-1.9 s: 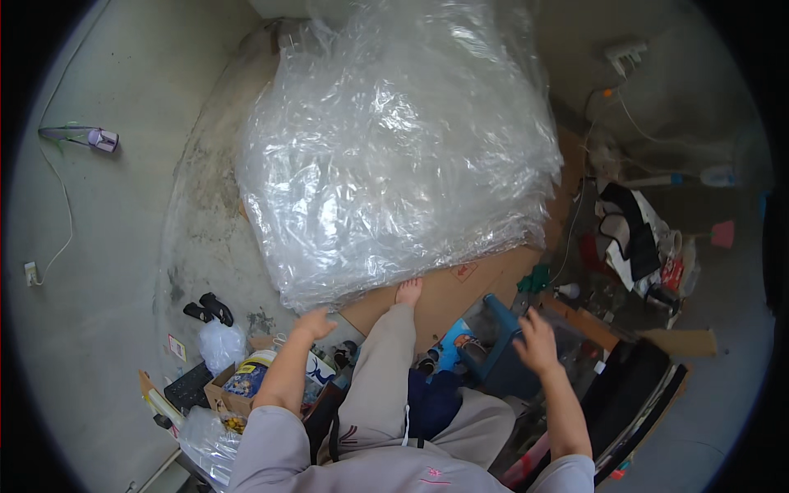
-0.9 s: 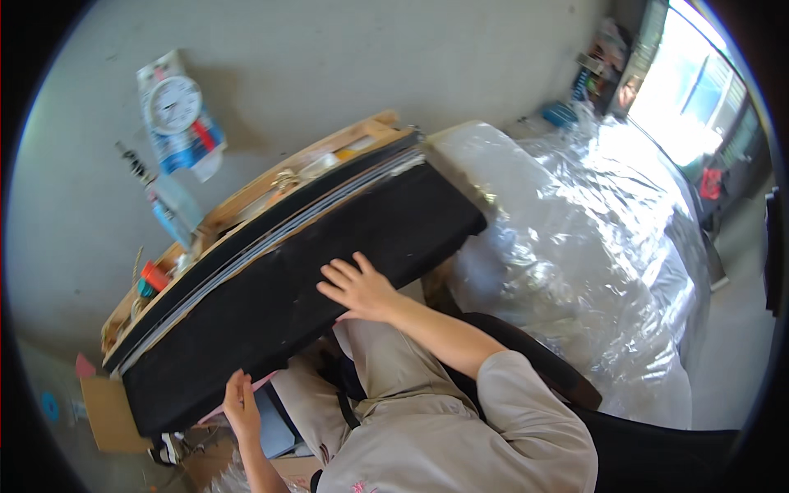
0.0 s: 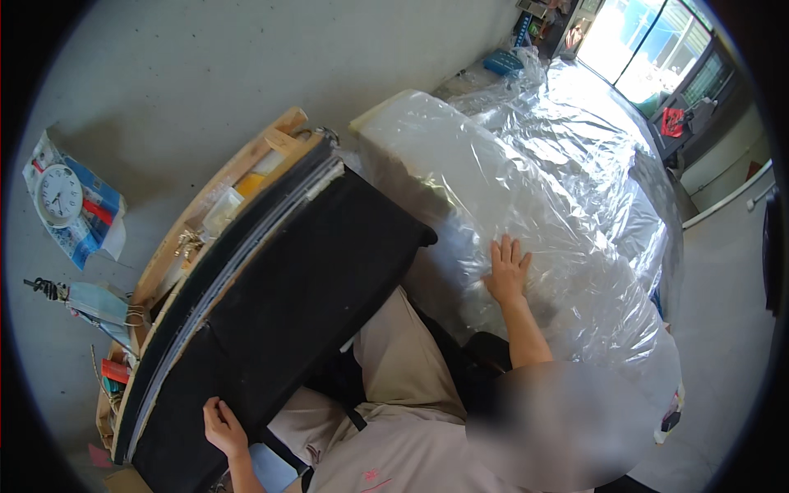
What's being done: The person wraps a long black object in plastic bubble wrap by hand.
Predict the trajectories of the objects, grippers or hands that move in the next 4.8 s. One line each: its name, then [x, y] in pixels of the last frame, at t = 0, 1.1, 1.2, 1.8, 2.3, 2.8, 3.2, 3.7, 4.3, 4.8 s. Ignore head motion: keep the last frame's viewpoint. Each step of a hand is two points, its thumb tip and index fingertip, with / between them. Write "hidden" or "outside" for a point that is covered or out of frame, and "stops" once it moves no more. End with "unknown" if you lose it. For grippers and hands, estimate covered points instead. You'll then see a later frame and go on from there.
large clear plastic sheet: [518, 234] [301, 318] [308, 319] [209, 431] [214, 410] [363, 339] [424, 325] [469, 328] [375, 369] [264, 434]
left hand: [218, 406]/[217, 402] [174, 370]/[179, 372] [176, 377]/[181, 379] [141, 438]/[140, 434] [171, 429]/[155, 426] [158, 440]/[146, 450] [181, 395]/[154, 384] [164, 365]/[153, 350] [293, 333]/[307, 351] [323, 371]/[318, 359]
right hand: [498, 259]/[505, 251] [465, 305]/[458, 295] [451, 314]/[445, 306] [358, 228]/[358, 200] [348, 228]/[345, 198] [378, 212]/[387, 196] [515, 291]/[521, 280] [599, 319]/[599, 315] [523, 285]/[522, 268] [320, 332]/[307, 306]

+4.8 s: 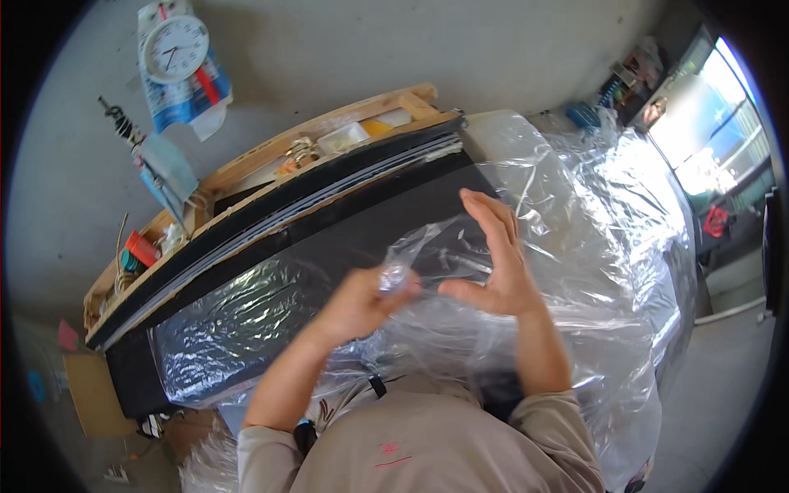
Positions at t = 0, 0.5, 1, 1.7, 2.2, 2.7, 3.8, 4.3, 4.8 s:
large clear plastic sheet: [425, 302] [365, 324] [353, 288] [305, 342] [314, 350] [320, 345] [368, 323] [383, 329] [283, 339]
left hand: [415, 299]/[412, 288] [159, 343]/[152, 331] [163, 368]/[158, 359] [143, 360]/[138, 353] [178, 380]/[185, 392] [197, 333]/[192, 335] [145, 369]/[139, 371] [136, 388]/[133, 386] [137, 391]/[135, 389]
right hand: [452, 250]/[455, 222] [561, 259]/[559, 254] [482, 187]/[482, 150] [459, 202]/[465, 178] [515, 205]/[520, 184] [484, 216]/[487, 191] [437, 254]/[442, 221] [459, 259]/[465, 230] [479, 145]/[478, 144]

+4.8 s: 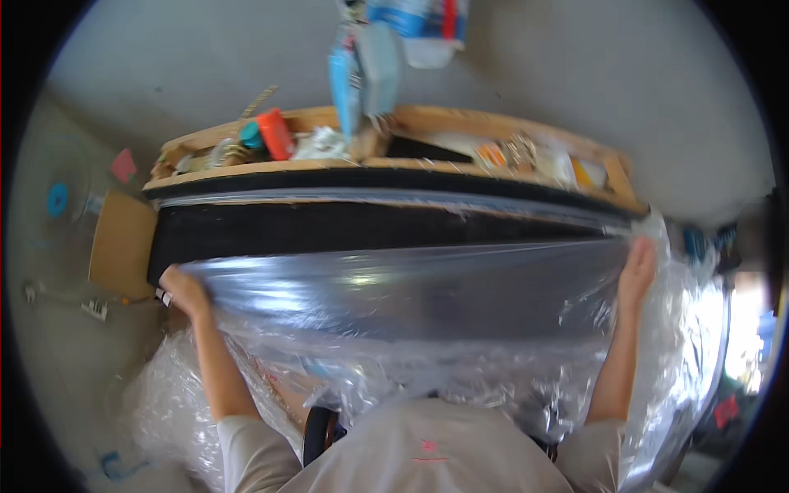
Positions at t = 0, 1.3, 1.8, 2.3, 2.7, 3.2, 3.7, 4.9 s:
large clear plastic sheet: [413, 327] [471, 330] [491, 367] [430, 341] [462, 343] [471, 312] [474, 334] [440, 341]
left hand: [179, 270]/[176, 265] [265, 283]/[267, 276] [481, 311]/[479, 303] [235, 247]/[230, 250] [205, 247]/[204, 246] [188, 253]/[186, 252] [177, 256]/[174, 254] [156, 305]/[157, 294]
right hand: [645, 250]/[642, 248] [590, 247]/[590, 244] [537, 283]/[544, 276] [464, 341]/[471, 321] [570, 369]/[569, 352] [552, 366]/[561, 346] [579, 311]/[598, 288] [628, 252]/[627, 243]

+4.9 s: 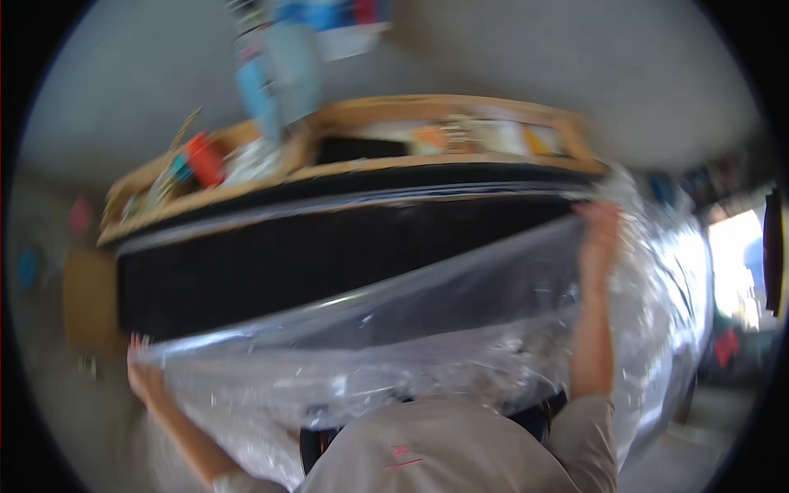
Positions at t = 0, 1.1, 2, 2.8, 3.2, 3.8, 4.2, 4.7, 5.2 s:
large clear plastic sheet: [407, 345] [421, 311] [472, 362] [429, 343] [433, 340] [432, 343] [428, 330] [437, 348] [367, 346]
left hand: [135, 349]/[134, 337] [118, 284]/[114, 281] [333, 312]/[336, 307] [170, 294]/[170, 297] [153, 300]/[151, 300] [151, 300]/[149, 299] [152, 304]/[150, 302] [141, 342]/[136, 339] [152, 299]/[152, 292]
right hand: [600, 221]/[599, 211] [578, 207]/[588, 195] [555, 277]/[565, 259] [533, 277]/[559, 255] [592, 298]/[585, 303] [535, 277]/[551, 267] [541, 262]/[555, 241] [526, 272]/[535, 258] [591, 210]/[592, 202]

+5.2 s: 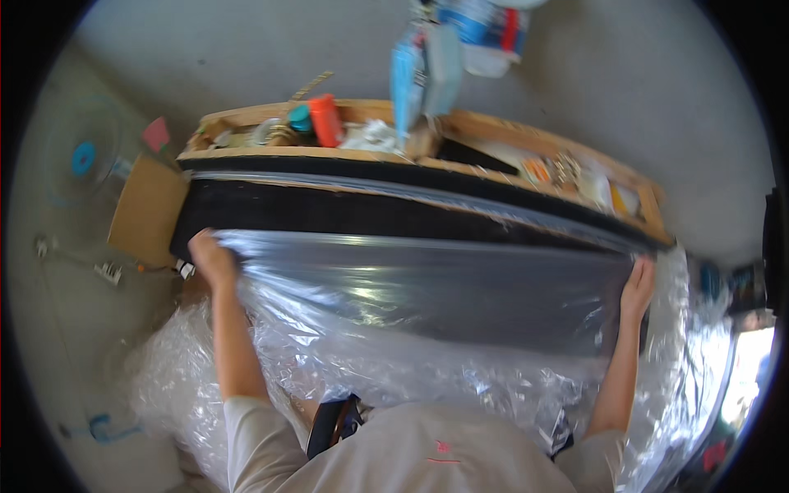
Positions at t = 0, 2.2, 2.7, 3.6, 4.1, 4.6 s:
large clear plastic sheet: [425, 339] [519, 370] [424, 341] [514, 334] [519, 328] [527, 326]
left hand: [207, 240]/[209, 233] [309, 243]/[317, 242] [235, 221]/[234, 223] [220, 218]/[214, 220] [208, 225]/[206, 229] [204, 229]/[201, 231]
right hand: [641, 266]/[643, 259] [597, 346]/[601, 348] [602, 278]/[611, 262] [719, 363]/[717, 367] [698, 342]/[696, 331] [679, 359]/[687, 357]

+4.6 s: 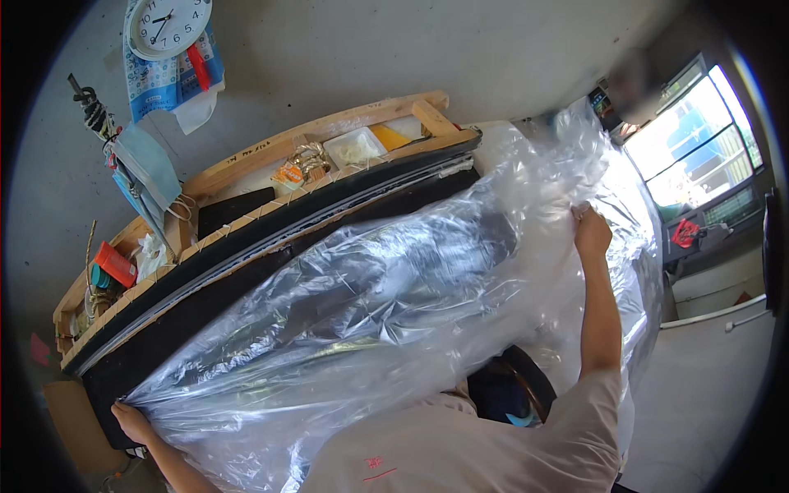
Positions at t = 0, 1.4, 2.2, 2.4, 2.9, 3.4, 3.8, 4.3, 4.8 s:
large clear plastic sheet: [376, 314] [347, 365] [304, 345] [320, 330] [367, 352] [380, 355] [365, 364] [319, 343] [320, 337]
left hand: [116, 404]/[116, 406] [148, 478]/[144, 476] [113, 349]/[108, 353] [100, 387]/[94, 389] [148, 415]/[142, 412] [203, 408]/[201, 408] [198, 447]/[194, 442] [154, 322]/[153, 326] [156, 329]/[152, 328]
right hand: [574, 221]/[581, 213] [424, 201]/[424, 197] [464, 152]/[469, 150] [466, 186]/[475, 169] [424, 256]/[429, 226] [414, 288]/[421, 249] [409, 238]/[412, 226] [429, 169]/[436, 170] [444, 169]/[453, 169]

